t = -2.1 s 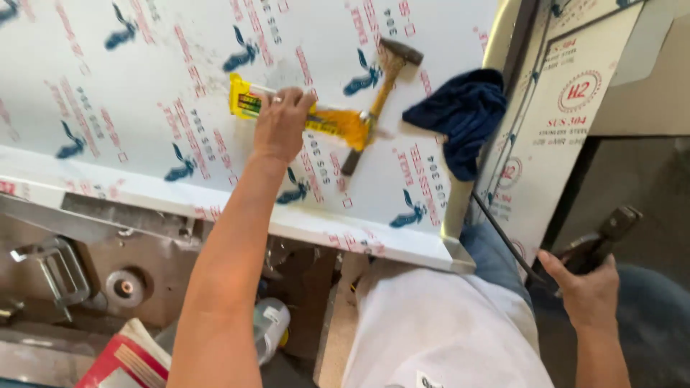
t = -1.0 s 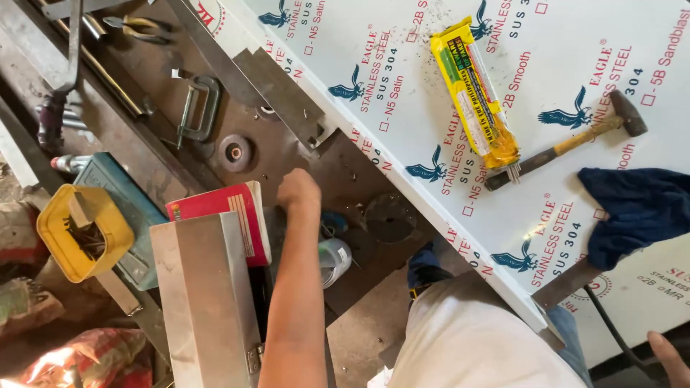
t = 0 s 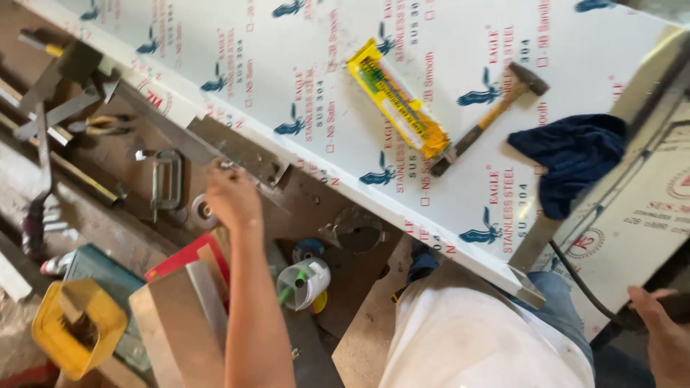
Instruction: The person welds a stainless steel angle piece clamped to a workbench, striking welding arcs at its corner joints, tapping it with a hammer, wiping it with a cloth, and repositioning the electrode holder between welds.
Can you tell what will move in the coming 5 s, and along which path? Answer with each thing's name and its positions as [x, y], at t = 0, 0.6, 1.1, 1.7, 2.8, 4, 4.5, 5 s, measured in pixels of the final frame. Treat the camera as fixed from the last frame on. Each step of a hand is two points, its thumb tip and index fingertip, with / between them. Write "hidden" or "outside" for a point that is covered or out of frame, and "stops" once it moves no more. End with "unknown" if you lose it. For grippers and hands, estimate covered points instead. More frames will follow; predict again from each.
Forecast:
black electrode holder: [663, 309] outside outside outside outside outside outside outside
welding rod: [250, 183] outside outside outside outside outside outside outside
dark blue cloth: [571, 156] [571, 156] [571, 156] [571, 156] [571, 156] [594, 145] [533, 190] [549, 204]
left hand: [240, 172]/[222, 161] outside outside outside outside [611, 176]/[625, 146] [570, 210]/[588, 190] [581, 211]/[603, 191]
right hand: [636, 299]/[643, 312] outside outside outside outside outside outside outside

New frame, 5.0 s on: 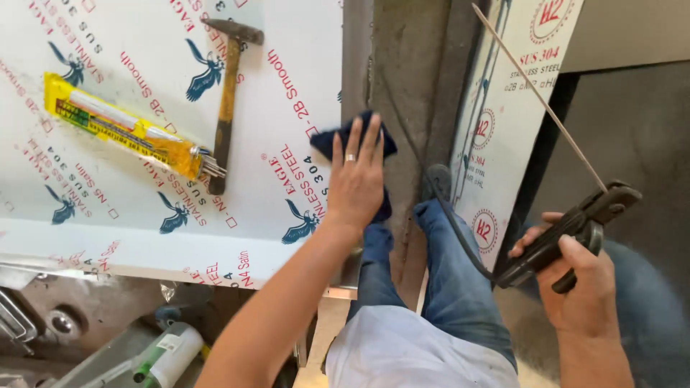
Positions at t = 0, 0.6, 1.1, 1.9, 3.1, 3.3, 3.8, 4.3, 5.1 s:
black electrode holder: [571, 232] [570, 234] [560, 234] [548, 242] [533, 241] [535, 241] [534, 236] [527, 234] [520, 240]
welding rod: [539, 97] [579, 102] [566, 110] [555, 125] [526, 127] [537, 123] [546, 117] [519, 114] [530, 124]
wooden-handled hammer: [227, 99] [227, 99] [227, 99] [227, 99] [238, 48] [249, 51] [136, 51] [294, 61] [303, 64]
dark blue cloth: [356, 151] [354, 26] [360, 7] hidden [324, 136] stops
left hand: [374, 149]/[380, 115] [374, 44]/[371, 14] [380, 34]/[378, 6] outside/[372, 0] [242, 64]/[221, 57] [253, 60]/[241, 47] [151, 52]/[133, 52] [321, 45]/[330, 15] [335, 64]/[348, 39]
right hand: [572, 238]/[549, 214] [570, 239]/[552, 223] [559, 242]/[540, 222] [546, 245]/[532, 226] [525, 248]/[517, 225] [529, 244]/[518, 224] [526, 243]/[517, 225] [517, 241]/[510, 219] [516, 245]/[507, 224]

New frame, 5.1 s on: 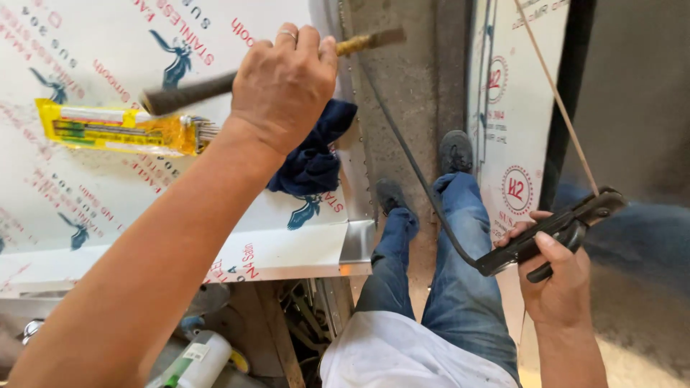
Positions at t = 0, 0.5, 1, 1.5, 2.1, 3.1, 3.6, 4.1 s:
black electrode holder: [553, 232] [556, 233] [547, 233] [541, 212] [542, 212] [551, 211] stops
welding rod: [556, 95] [565, 92] [559, 95] [539, 94] [539, 86] [554, 73] [570, 59] [562, 63]
wooden-handled hammer: [280, 67] [279, 54] [294, 57] [288, 73] [259, 69] [261, 58] [196, 122] [196, 122]
dark blue cloth: [315, 156] [315, 156] [315, 156] [315, 156] [315, 156] [315, 156] [282, 121] hidden
left hand: [317, 60]/[326, 31] [320, 50]/[318, 39] [331, 53]/[325, 50] [309, 71]/[317, 38] [276, 44]/[287, 29] [266, 41]/[260, 33] [319, 150]/[315, 115] unknown
right hand: [548, 239]/[537, 213] [551, 236]/[539, 213] [544, 237]/[533, 215] [533, 212]/[530, 197] [537, 205]/[535, 191] [545, 210]/[533, 194] stops

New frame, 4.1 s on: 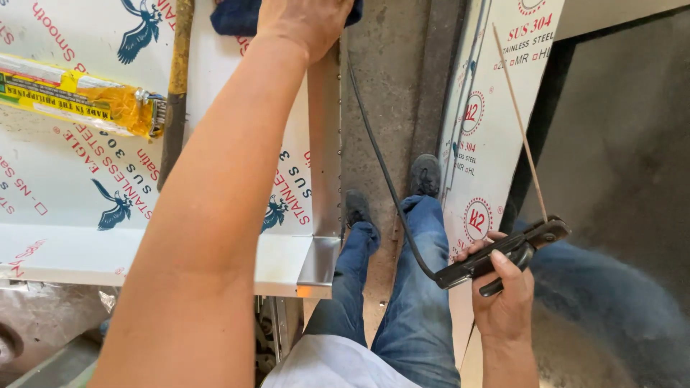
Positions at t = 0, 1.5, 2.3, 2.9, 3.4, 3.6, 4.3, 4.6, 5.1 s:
black electrode holder: [503, 252] [517, 247] [517, 298] outside outside [522, 383] [502, 369] [481, 365] [476, 370]
welding rod: [520, 122] [541, 128] [477, 147] [493, 284] [537, 324] [465, 255] [441, 239] [429, 235] [412, 242]
dark blue cloth: hidden hidden [228, 146] [231, 135] [262, 141] [289, 156] [271, 166] [273, 165] [276, 156]
right hand: [499, 255]/[489, 234] [480, 269]/[502, 223] [488, 336]/[489, 277] outside/[512, 381] outside/[526, 387] outside/[501, 364] outside/[485, 350] outside/[471, 338] outside/[466, 341]

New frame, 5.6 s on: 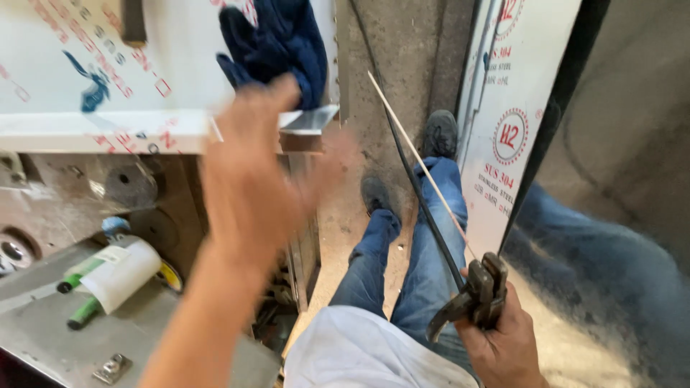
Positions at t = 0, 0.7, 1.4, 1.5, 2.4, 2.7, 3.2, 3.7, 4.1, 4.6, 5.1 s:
black electrode holder: [481, 293] [449, 299] [447, 297] [448, 296] [443, 292] [442, 292] [441, 293] [488, 265] [451, 304] [439, 294] [412, 294]
welding rod: [423, 166] [396, 175] [389, 176] [389, 176] [386, 175] [384, 175] [385, 180] [431, 122] [401, 170] [387, 175] [367, 194]
left hand: [348, 153]/[284, 87] [421, 333]/[352, 218] [420, 332]/[358, 216] [421, 331]/[358, 217] [420, 323]/[360, 217] [420, 323]/[358, 217] [418, 324]/[356, 224] [413, 317]/[353, 225] [414, 323]/[357, 216] [412, 319]/[353, 218] [398, 304]/[345, 235]
right hand: [458, 314]/[471, 275] [435, 320]/[457, 285] [429, 314]/[448, 288] [429, 313]/[446, 289] [424, 308]/[444, 282] [423, 308]/[442, 281] [419, 305]/[442, 277] [469, 262]/[467, 266] [427, 300]/[456, 277] [420, 307]/[436, 285] [421, 297]/[423, 287]

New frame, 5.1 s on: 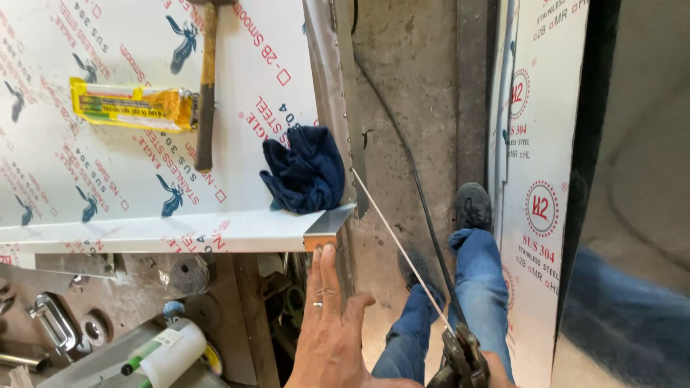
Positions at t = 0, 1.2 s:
black electrode holder: [461, 358] [493, 341]
welding rod: [402, 250] [421, 235]
right hand: [472, 361]/[473, 350] [457, 359]/[473, 353]

